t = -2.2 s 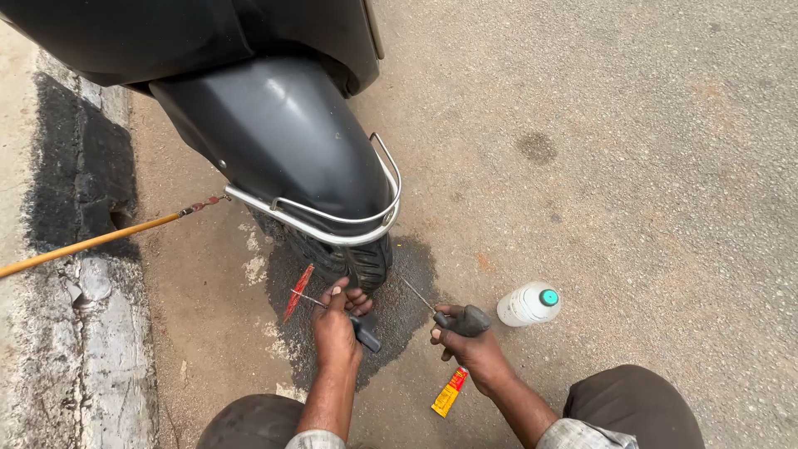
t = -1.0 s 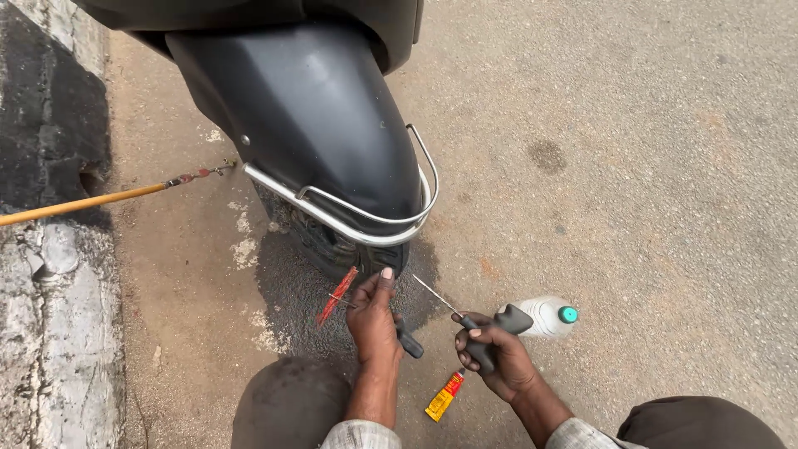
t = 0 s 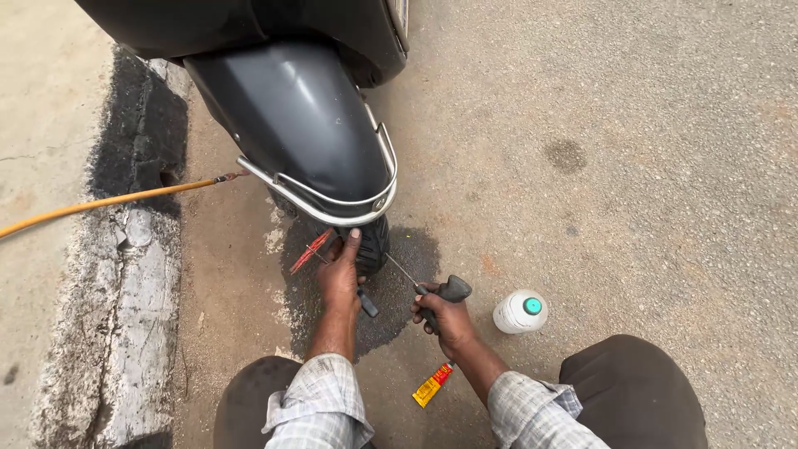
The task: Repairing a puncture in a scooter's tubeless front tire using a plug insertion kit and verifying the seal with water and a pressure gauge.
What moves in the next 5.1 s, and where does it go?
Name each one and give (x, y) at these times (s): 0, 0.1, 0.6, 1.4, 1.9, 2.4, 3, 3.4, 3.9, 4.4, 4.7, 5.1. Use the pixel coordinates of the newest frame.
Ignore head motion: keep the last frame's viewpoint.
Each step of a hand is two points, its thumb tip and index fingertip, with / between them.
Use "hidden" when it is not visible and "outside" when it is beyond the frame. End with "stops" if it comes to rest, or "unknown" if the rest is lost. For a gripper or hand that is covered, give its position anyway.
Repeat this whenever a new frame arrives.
black-handled tire reamer tool: (434, 294) (432, 294) (432, 297) (424, 288) (435, 299) (429, 296) (408, 289) (408, 290) (431, 308) (436, 290) stops
right hand: (420, 298)/(419, 287) (419, 298)/(419, 286) (417, 301)/(417, 288) (409, 298)/(408, 281) (419, 309)/(417, 289) (412, 306)/(412, 282) (399, 299)/(399, 268) (400, 302)/(399, 271) (422, 314)/(418, 289) (420, 295)/(419, 276) stops

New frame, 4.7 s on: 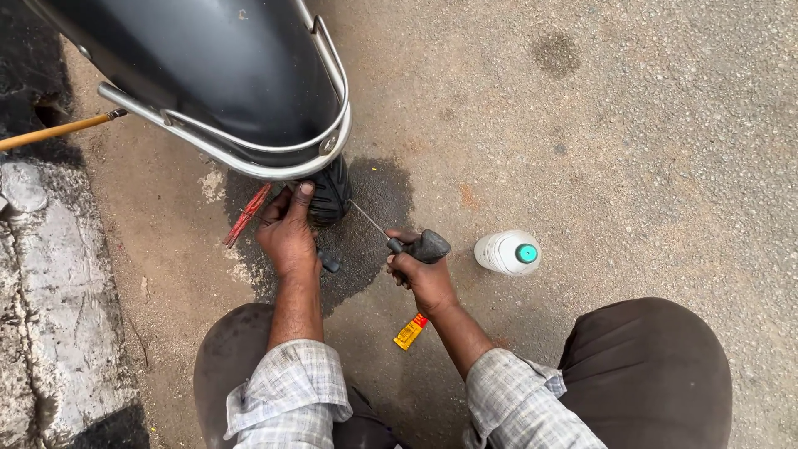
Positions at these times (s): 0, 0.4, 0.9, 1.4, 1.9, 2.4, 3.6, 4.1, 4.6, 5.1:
black-handled tire reamer tool: (410, 248) (409, 249) (408, 243) (408, 246) (400, 247) (370, 240) (411, 264) (404, 258) (404, 256) (399, 252)
right hand: (392, 260)/(388, 235) (394, 261)/(388, 234) (390, 257)/(384, 233) (391, 257)/(385, 234) (383, 256)/(385, 237) (364, 242)/(365, 220) (394, 281)/(400, 274) (383, 267)/(383, 241) stops

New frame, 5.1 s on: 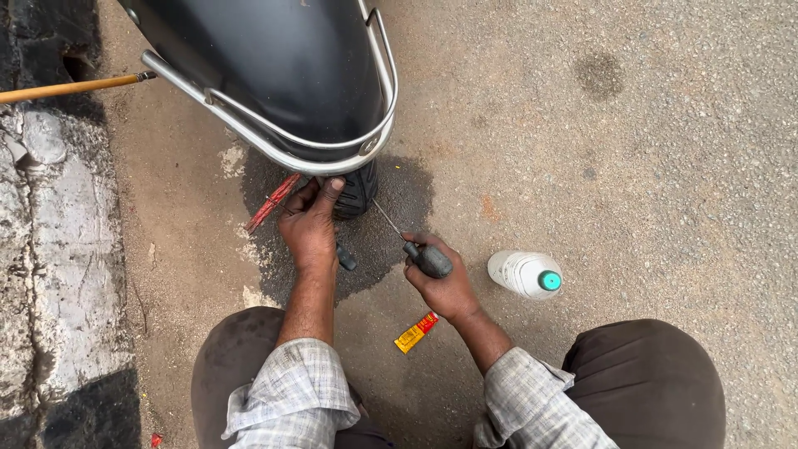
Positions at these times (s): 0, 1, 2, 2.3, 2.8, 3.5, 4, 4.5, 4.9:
black-handled tire reamer tool: (421, 256) (433, 254) (430, 254) (421, 251) (419, 265) (404, 256) (410, 286) (409, 267) (410, 266)
right hand: (405, 268)/(403, 237) (411, 262)/(407, 235) (409, 261)/(407, 237) (399, 258)/(400, 236) (398, 271)/(402, 245) (390, 259)/(394, 228) (393, 289)/(397, 257) (395, 270)/(399, 240) (391, 267)/(399, 238)

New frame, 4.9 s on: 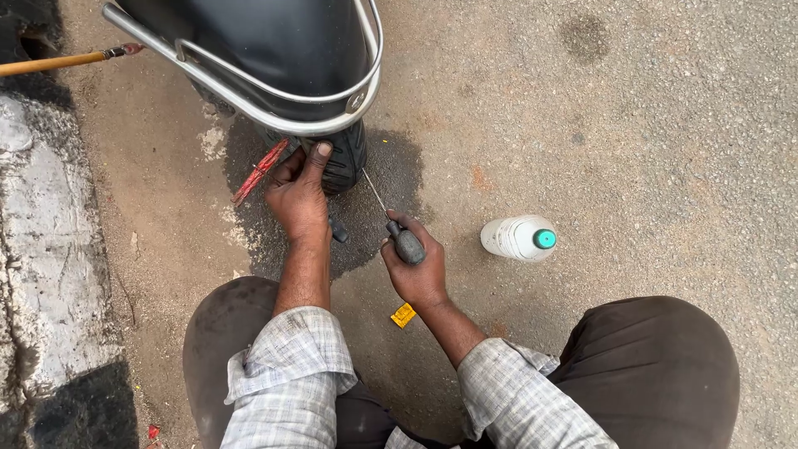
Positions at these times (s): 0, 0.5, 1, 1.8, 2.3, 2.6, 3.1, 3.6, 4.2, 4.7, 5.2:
black-handled tire reamer tool: (401, 238) (397, 237) (412, 219) (407, 221) (398, 212) (416, 236) (446, 238) (443, 219) stops
black-handled plug insertion tool: (337, 229) (338, 231) (334, 227) (336, 228) (332, 230) (338, 235) (322, 191) (372, 265) (408, 223) (402, 232) (395, 233)
red tire plug strip: (261, 171) (261, 174) (256, 169) (257, 171) (256, 169) (258, 178) (317, 178) (324, 199) (366, 177) (366, 171) (359, 166)
left hand: (326, 148)/(312, 147) (327, 151)/(315, 151) (322, 144)/(309, 144) (324, 145)/(312, 143) (321, 146)/(308, 145) (322, 151)/(307, 146) (367, 176)/(308, 164) (367, 220)/(367, 209) (389, 200)/(391, 189) (301, 181)/(311, 181) (263, 94)/(284, 93)
right hand: (383, 243)/(389, 214) (379, 247)/(383, 216) (388, 230)/(391, 205) (383, 231)/(386, 206) (381, 224)/(383, 197) (401, 251)/(406, 219) (453, 258)/(456, 217) (356, 287)/(378, 214) (385, 227)/(393, 203) (385, 225)/(389, 194) (383, 218)/(377, 189)

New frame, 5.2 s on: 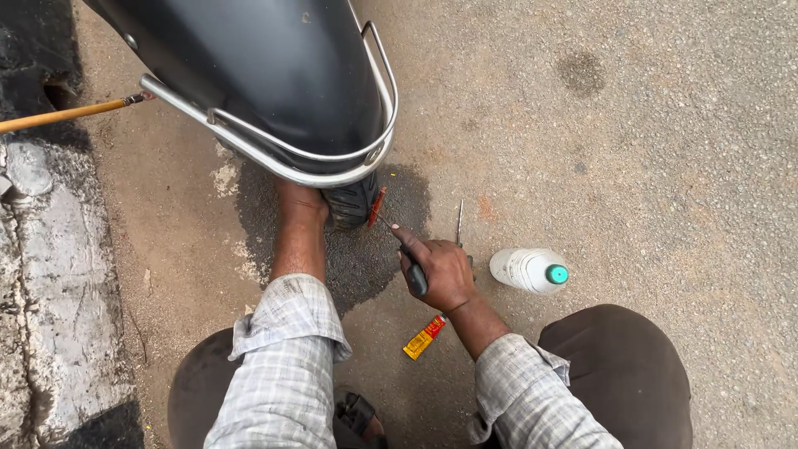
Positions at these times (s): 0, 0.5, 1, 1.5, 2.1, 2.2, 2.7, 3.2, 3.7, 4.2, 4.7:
black-handled plug insertion tool: (414, 269) (406, 250) (403, 245) (407, 249) (400, 249) stops
right hand: (402, 254)/(395, 227) (384, 244)/(390, 220) (391, 230)/(387, 216) (395, 227)/(384, 227) (391, 225)/(380, 228) stops

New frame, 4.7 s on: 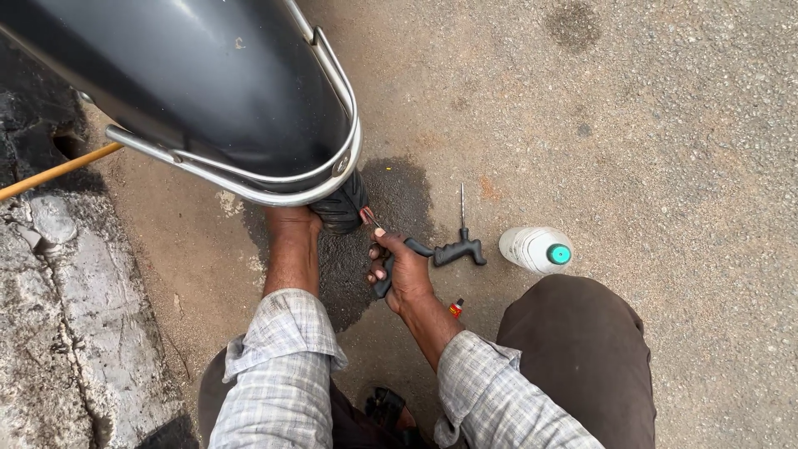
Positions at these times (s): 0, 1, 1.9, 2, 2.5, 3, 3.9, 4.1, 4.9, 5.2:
black-handled plug insertion tool: (397, 253) (395, 249) (392, 250) (392, 250) (391, 245) (390, 243) (388, 241) (393, 244) (373, 253) (379, 250)
right hand: (380, 231)/(378, 240) (375, 228)/(378, 240) (373, 227)/(376, 239) (373, 227)/(376, 239) (372, 225)/(376, 235) (371, 225)/(376, 232) (370, 228)/(375, 235) (370, 243)/(373, 243) (367, 268)/(374, 246) (384, 256)/(386, 244)

